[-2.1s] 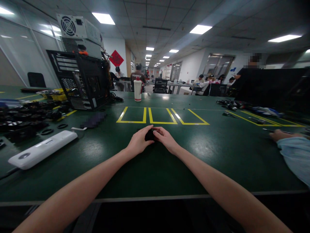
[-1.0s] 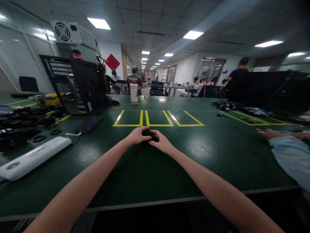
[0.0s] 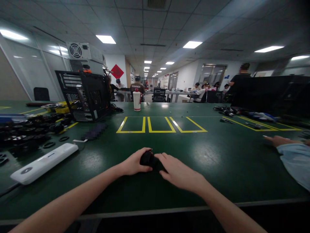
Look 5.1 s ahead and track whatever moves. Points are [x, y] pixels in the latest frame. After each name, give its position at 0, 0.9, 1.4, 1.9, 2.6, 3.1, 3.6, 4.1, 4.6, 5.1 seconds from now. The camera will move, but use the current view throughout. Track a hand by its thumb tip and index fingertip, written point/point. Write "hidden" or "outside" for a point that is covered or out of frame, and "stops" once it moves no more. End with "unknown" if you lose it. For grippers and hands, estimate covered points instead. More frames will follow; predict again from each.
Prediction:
small black plastic device: [150, 161] [73, 192] [84, 182] [94, 174] [150, 139] [148, 142] stops
left hand: [151, 170]/[153, 150] [80, 195]/[86, 170] unknown
right hand: [162, 172]/[154, 158] [63, 226]/[81, 181] unknown

